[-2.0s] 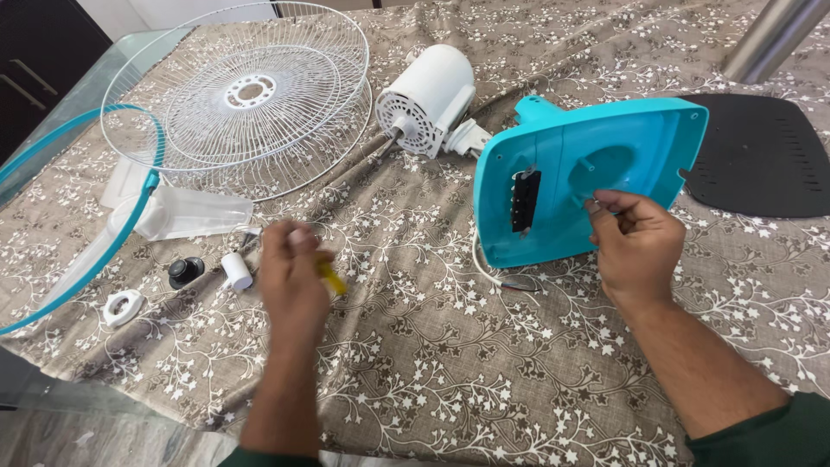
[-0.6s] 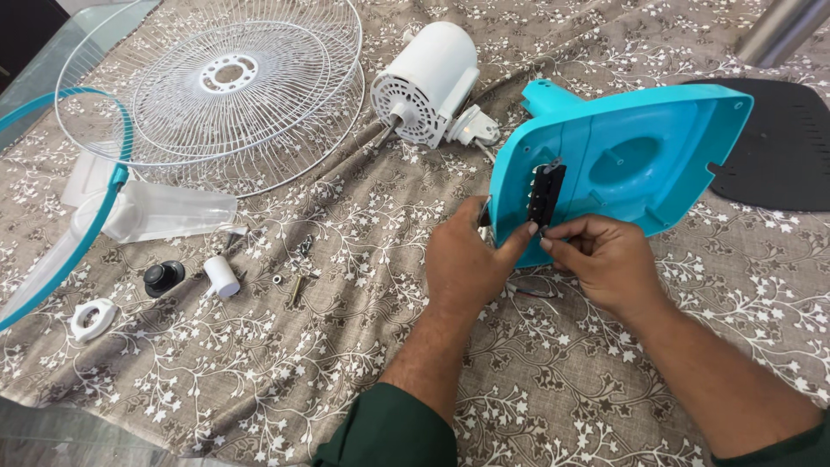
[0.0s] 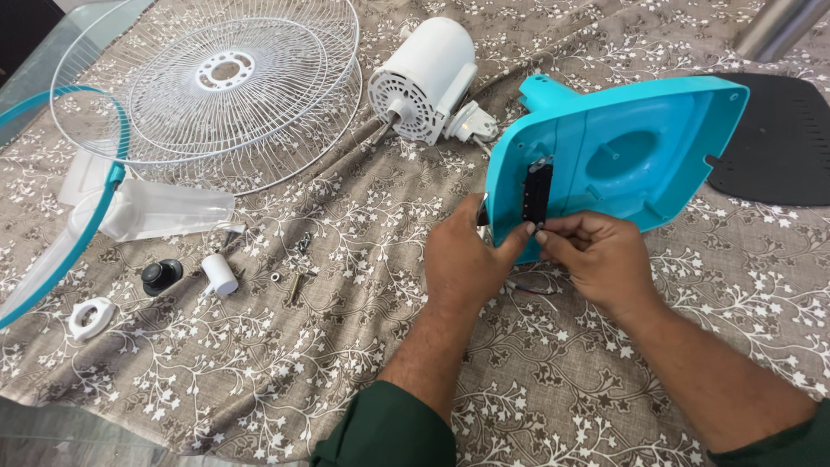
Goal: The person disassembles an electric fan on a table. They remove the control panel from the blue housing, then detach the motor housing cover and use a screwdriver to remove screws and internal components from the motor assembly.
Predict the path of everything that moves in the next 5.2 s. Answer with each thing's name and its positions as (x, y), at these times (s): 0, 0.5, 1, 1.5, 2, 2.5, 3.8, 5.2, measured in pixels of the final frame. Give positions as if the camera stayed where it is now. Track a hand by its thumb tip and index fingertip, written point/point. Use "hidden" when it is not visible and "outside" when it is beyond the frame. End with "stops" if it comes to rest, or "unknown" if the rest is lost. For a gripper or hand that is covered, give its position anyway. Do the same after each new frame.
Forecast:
turquoise fan base housing: (610, 165) (608, 164) (612, 167) (613, 167) (619, 159) (626, 163) (649, 181) (631, 186)
black push-button switch panel: (537, 191) (537, 191) (537, 191) (537, 191) (537, 191) (553, 192) (575, 206) (551, 198)
yellow screwdriver: (482, 208) (484, 210) (487, 210) (487, 213) (491, 209) (498, 211) (510, 225) (492, 218)
left hand: (529, 228)/(496, 208) (534, 227)/(493, 210) (534, 229)/(490, 201) (536, 230)/(492, 211) (531, 227)/(498, 208) (536, 234)/(501, 210) (550, 242)/(516, 198) (506, 215)/(492, 212)
right hand: (543, 239)/(541, 232) (548, 236)/(547, 219) (546, 236)/(554, 227) (544, 243)/(556, 238) (590, 195)/(566, 196) (553, 220)/(562, 215) (555, 217)/(589, 204) (528, 209)/(563, 206)

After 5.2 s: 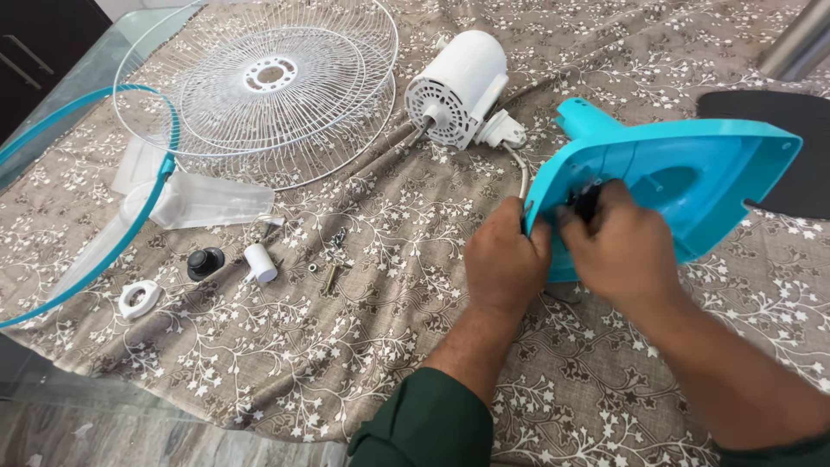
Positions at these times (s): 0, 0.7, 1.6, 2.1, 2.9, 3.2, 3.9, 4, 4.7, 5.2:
turquoise fan base housing: (659, 195) (655, 193) (636, 182) (632, 193) (632, 193) (632, 193) (632, 193) (632, 193) (623, 194) (682, 202)
black push-button switch panel: (586, 200) (578, 203) (603, 233) (494, 318) (314, 225) (305, 226) (303, 233) stops
yellow screwdriver: (525, 218) hidden hidden (487, 276) (262, 235) hidden hidden hidden hidden hidden
left hand: (539, 216)/(526, 213) (534, 217)/(522, 218) (531, 205)/(494, 189) (523, 300)/(501, 288) (290, 225)/(288, 231) (318, 233)/(282, 215) (596, 309)/(598, 305) (598, 309)/(602, 303) (433, 256)/(433, 253) (354, 261)/(337, 245)
right hand: (560, 211)/(593, 210) (557, 211)/(596, 200) (614, 234)/(621, 203) (507, 314)/(510, 301) (429, 295)/(426, 286) (434, 310)/(434, 297) (617, 234)/(632, 237) (613, 237)/(627, 233) (673, 211)/(744, 203) (759, 211)/(764, 193)

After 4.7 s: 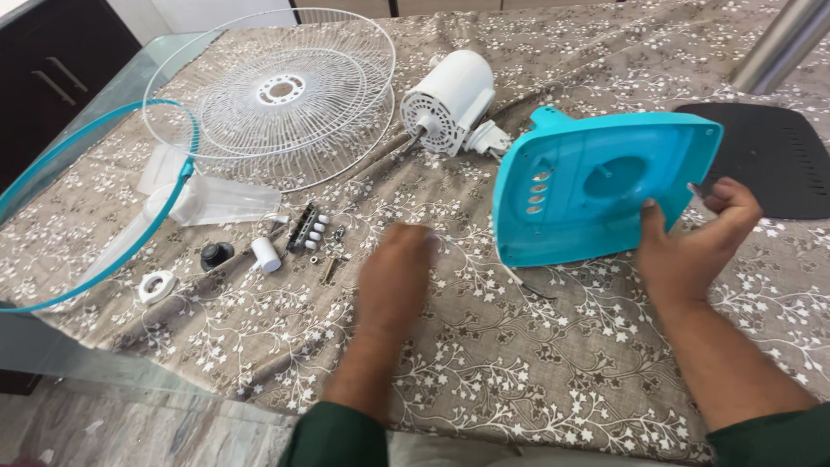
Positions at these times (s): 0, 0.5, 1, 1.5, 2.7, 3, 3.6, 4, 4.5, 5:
turquoise fan base housing: (603, 185) (663, 196) (770, 152) stops
yellow screwdriver: hidden hidden (417, 226) (396, 150) (502, 216) (542, 243) (506, 290) (395, 197) (383, 225) (383, 225)
white fan motor with cord: (450, 100) (450, 100) (450, 100) (450, 100) (515, 87) (543, 106) (507, 162) (511, 161) (511, 161) (511, 154)
round white vented motor cover: (429, 122) (429, 122) (429, 122) (429, 122) (501, 118) (531, 145) (512, 203) (520, 202) stops
white oscillation knob pin: hidden hidden hidden hidden (528, 21) (537, 42) (469, 132) (466, 125) stops
left hand: (428, 242)/(428, 239) (357, 248)/(342, 234) (434, 245)/(414, 228) (427, 157)/(393, 140) (499, 134)/(512, 152) (524, 154)/(538, 176) (516, 213)/(533, 234) (421, 196)/(400, 191) (504, 206)/(468, 168) (529, 209)/(499, 170)
right hand: (650, 202)/(712, 191) (735, 204)/(738, 187) (823, 217)/(810, 195) (606, 217)/(633, 183) (590, 226)/(599, 211) (585, 250)/(590, 215) (626, 212)/(630, 205) (626, 217)/(632, 213) (573, 227)/(592, 190) (536, 220)/(539, 168)

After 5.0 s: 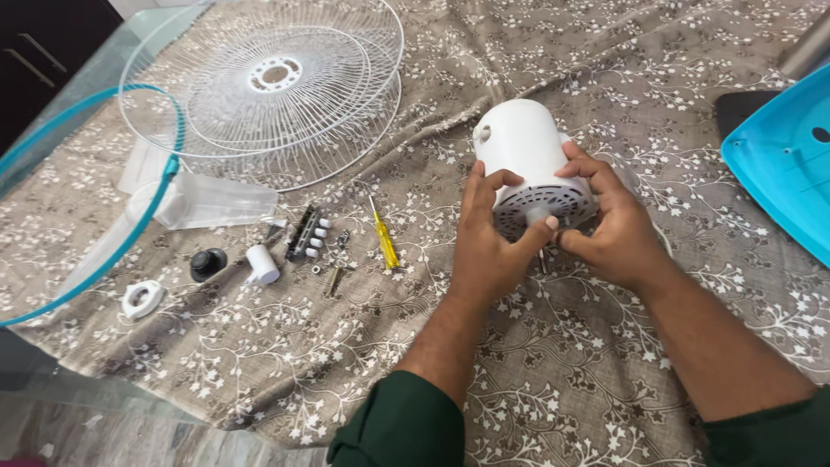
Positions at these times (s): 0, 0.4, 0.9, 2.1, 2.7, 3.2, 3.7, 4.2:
round white vented motor cover: (542, 210) (543, 211) (544, 212) (540, 236) (549, 242) (555, 333) (563, 338) (656, 127)
left hand: (549, 224)/(515, 179) (546, 228)/(512, 193) (525, 211)/(488, 222) (494, 220)/(485, 180) (507, 233)/(487, 173) (516, 220)/(472, 174) (504, 215)/(478, 175) (499, 211)/(476, 185)
right hand: (555, 234)/(559, 176) (564, 238)/(562, 179) (596, 209)/(597, 196) (579, 230)/(580, 173) (579, 218)/(585, 168) (583, 246)/(596, 168) (564, 299)/(573, 289) (691, 162)/(700, 154)

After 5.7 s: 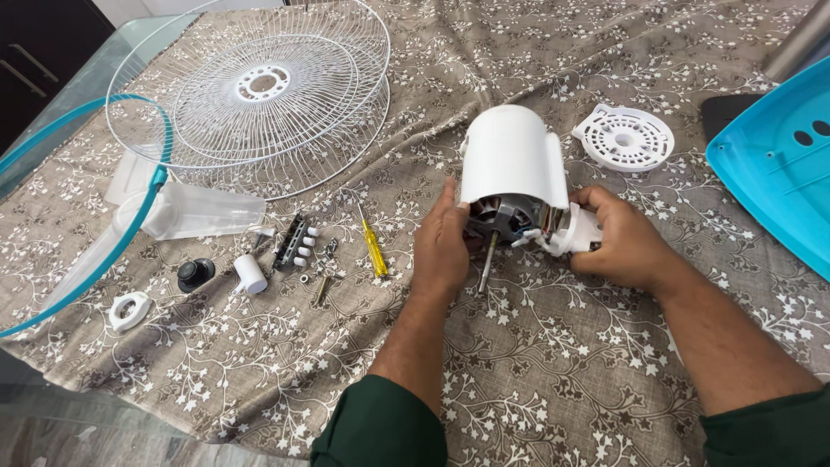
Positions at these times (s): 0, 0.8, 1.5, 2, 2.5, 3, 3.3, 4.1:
white fan motor with cord: (511, 171) (504, 207) (508, 194) (511, 193) (513, 201) (508, 197) stops
white oscillation knob pin: hidden hidden (472, 202) (476, 219) (475, 241) (468, 221) (466, 224) (467, 230)
left hand: (458, 211)/(451, 186) (447, 189)/(442, 188) (466, 202)/(486, 231) (478, 224)/(501, 257) (492, 246)/(475, 252) (474, 229)/(484, 249) (462, 221)/(474, 241) (483, 247)/(471, 237)
right hand: (576, 260)/(566, 209) (572, 255)/(568, 205) (511, 247)/(501, 172) (490, 232)/(474, 158) (489, 242)/(478, 168) (486, 252)/(476, 162) (494, 250)/(475, 165) (494, 250)/(474, 166)

